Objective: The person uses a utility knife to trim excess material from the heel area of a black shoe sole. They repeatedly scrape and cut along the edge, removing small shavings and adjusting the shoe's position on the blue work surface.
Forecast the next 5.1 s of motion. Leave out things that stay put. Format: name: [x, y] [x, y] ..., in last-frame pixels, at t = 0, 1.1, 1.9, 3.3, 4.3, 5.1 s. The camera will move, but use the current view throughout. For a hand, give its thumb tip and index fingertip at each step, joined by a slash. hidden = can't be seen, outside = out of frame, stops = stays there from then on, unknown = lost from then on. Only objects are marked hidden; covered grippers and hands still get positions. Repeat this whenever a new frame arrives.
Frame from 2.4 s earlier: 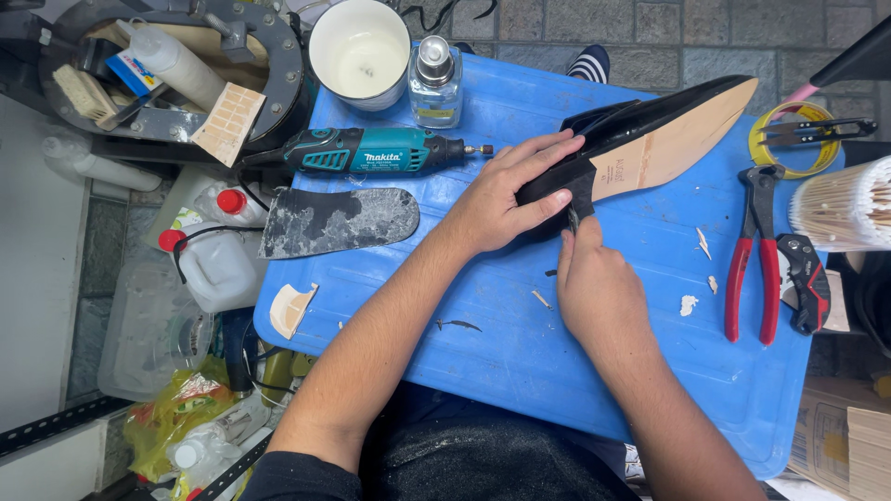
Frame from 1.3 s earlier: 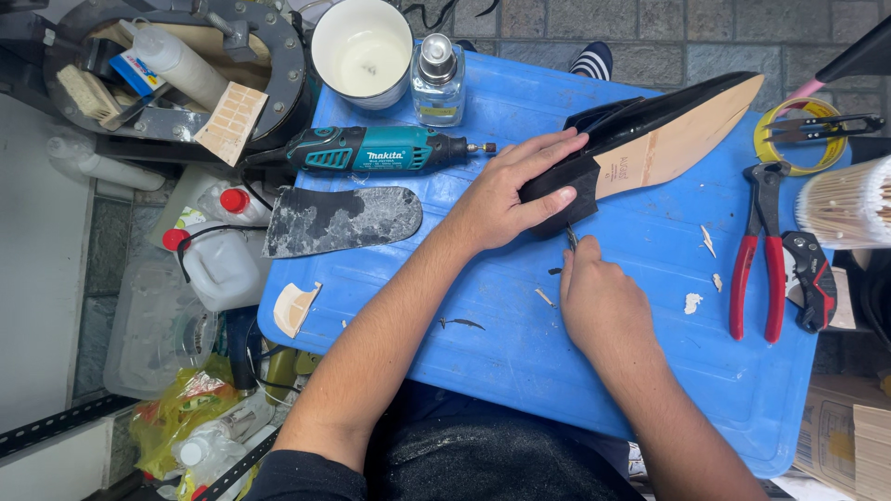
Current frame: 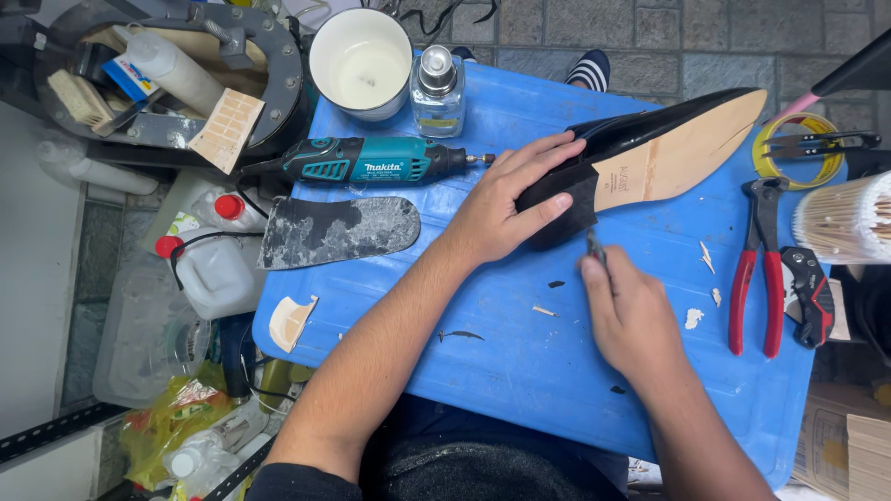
slim gray and red utility knife: [596, 250] [581, 209] [575, 215] [570, 240] [567, 253] [569, 254]
right hand: [589, 262]/[586, 264] [571, 222]/[582, 224] [565, 230]/[582, 236] [559, 256]/[578, 260] [558, 266]/[577, 273] [561, 268]/[578, 280]

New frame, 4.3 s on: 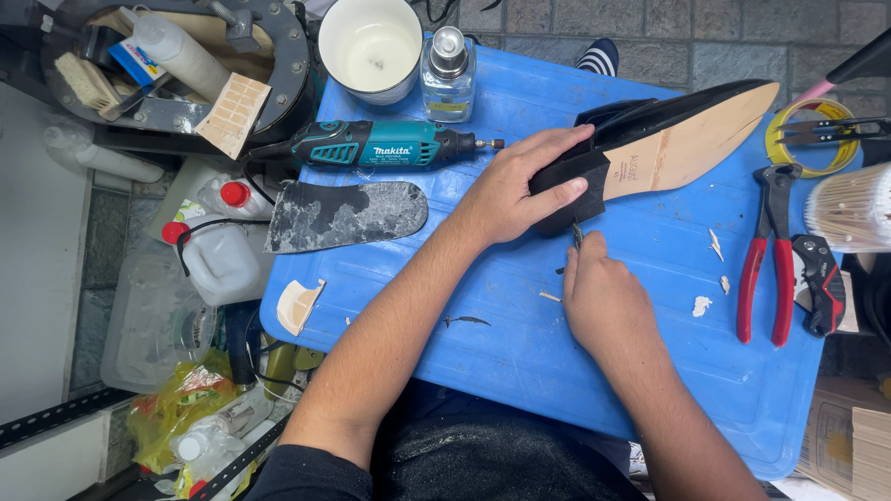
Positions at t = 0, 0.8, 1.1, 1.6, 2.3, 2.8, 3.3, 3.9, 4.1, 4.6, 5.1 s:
black shoe with tan sole: [651, 147] [653, 143] [650, 143] [653, 138] [654, 121] [652, 120] stops
slim gray and red utility knife: [578, 239] [579, 241] [576, 242] [581, 252] [602, 191] [598, 186] [592, 183] [585, 188] [585, 190] [580, 204] [577, 221]
left hand: [582, 186]/[589, 127] [583, 180]/[591, 122] [581, 182]/[588, 122] [572, 162]/[581, 114] [576, 182]/[579, 106] [574, 179]/[576, 107] [575, 187]/[578, 109] [576, 178]/[577, 115] stops
right hand: [568, 252]/[587, 260] [571, 254]/[588, 267] [571, 257]/[587, 268] [574, 265]/[591, 274] [592, 197]/[592, 190] [589, 198]/[589, 192] [583, 198]/[598, 210] [576, 202]/[593, 213] [575, 203]/[593, 212] [573, 219]/[592, 220] [570, 236]/[587, 241]

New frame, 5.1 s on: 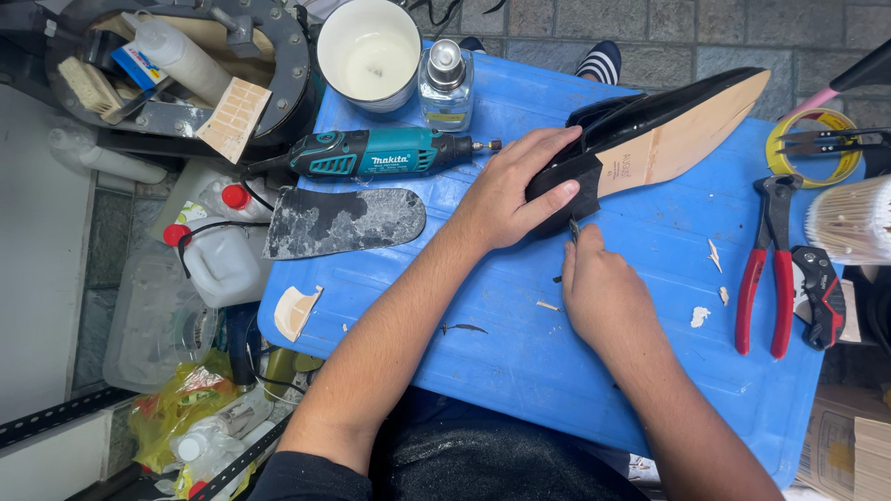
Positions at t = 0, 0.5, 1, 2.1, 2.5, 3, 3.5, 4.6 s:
slim gray and red utility knife: [575, 232] [569, 252] [619, 217] [588, 186] [581, 193] [582, 197] [581, 203] [574, 229]
left hand: [573, 188]/[577, 127] [565, 162]/[567, 118] [575, 179]/[575, 118] [571, 188]/[575, 113] stops
right hand: [567, 247]/[584, 251] [568, 264]/[587, 275] [610, 227]/[608, 227] [577, 198]/[592, 200] [576, 204]/[594, 210] [570, 210]/[589, 216] [570, 215]/[589, 221] [566, 243]/[585, 249]

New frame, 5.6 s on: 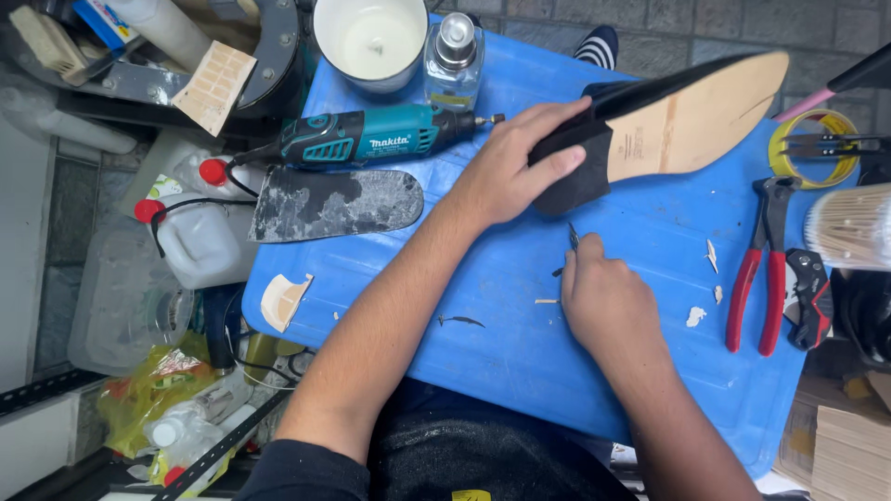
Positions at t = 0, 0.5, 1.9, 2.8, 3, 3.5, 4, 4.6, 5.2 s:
black shoe with tan sole: [654, 127] [653, 113] [668, 174] [664, 239] [651, 233] stops
slim gray and red utility knife: [574, 239] [651, 245] [686, 241] [783, 231] [712, 237] [707, 227] [709, 224] [708, 236] [713, 241]
left hand: [574, 156]/[581, 102] [517, 113]/[545, 129] [548, 217]/[618, 157] [573, 233]/[627, 186] [575, 226]/[608, 163] [580, 223]/[592, 170] stops
right hand: [566, 261]/[585, 263] [627, 250]/[628, 263] [683, 252]/[716, 227] [750, 218]/[740, 181] [668, 225]/[651, 198] [642, 224]/[631, 197] [640, 220]/[629, 192] [638, 228]/[629, 206] [643, 235]/[637, 219]

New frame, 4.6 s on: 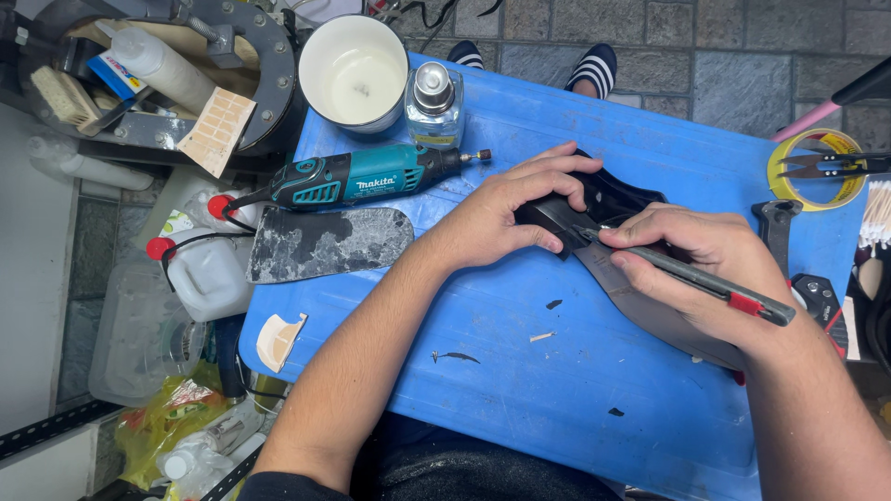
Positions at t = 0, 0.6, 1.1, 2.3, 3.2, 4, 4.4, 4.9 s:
black shoe with tan sole: [632, 270] [631, 271] [627, 268] [632, 271] [630, 266] [643, 270] [643, 297] [639, 281]
slim gray and red utility knife: [692, 277] [698, 282] [701, 290] [692, 267] [704, 279] [733, 260] [741, 242] [687, 224]
left hand: [562, 258]/[574, 208] [563, 257]/[575, 209] [562, 257]/[577, 209] [562, 253]/[579, 204] [562, 255]/[579, 207] [545, 266]/[600, 192] [539, 285]/[593, 212] [535, 279]/[574, 191]
right hand: [621, 267]/[611, 244] [626, 274]/[620, 257] [632, 282]/[636, 275] [626, 260]/[616, 231] [636, 274]/[632, 262] [668, 258]/[662, 240] [760, 240]/[760, 237] [668, 249]/[691, 201]

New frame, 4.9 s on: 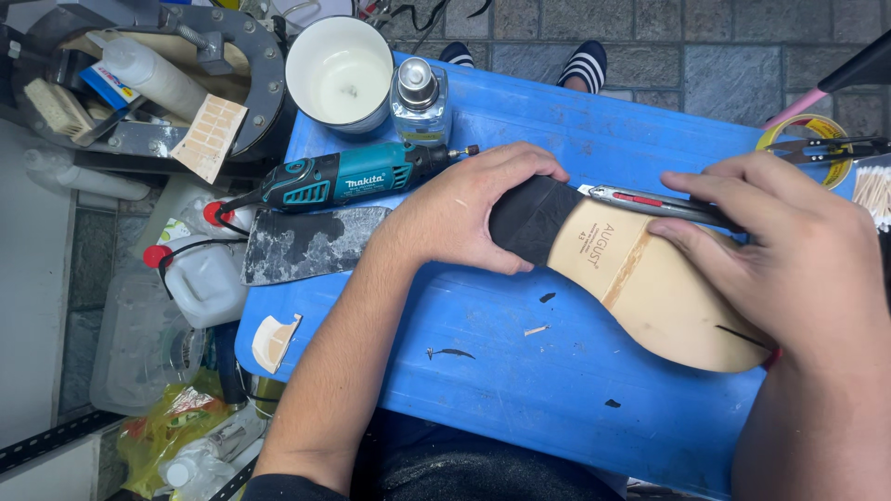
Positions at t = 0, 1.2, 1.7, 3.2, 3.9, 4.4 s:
black shoe with tan sole: [629, 267] [632, 212] [623, 222] [615, 231] stops
slim gray and red utility knife: [675, 207] [627, 183] [632, 195] [624, 208] stops
left hand: [526, 269]/[561, 179] [559, 249]/[583, 156] [555, 247]/[588, 161] stops
right hand: [658, 233]/[678, 184] [613, 188]/[620, 165] [610, 195]/[626, 179] [607, 208]/[622, 196] stops

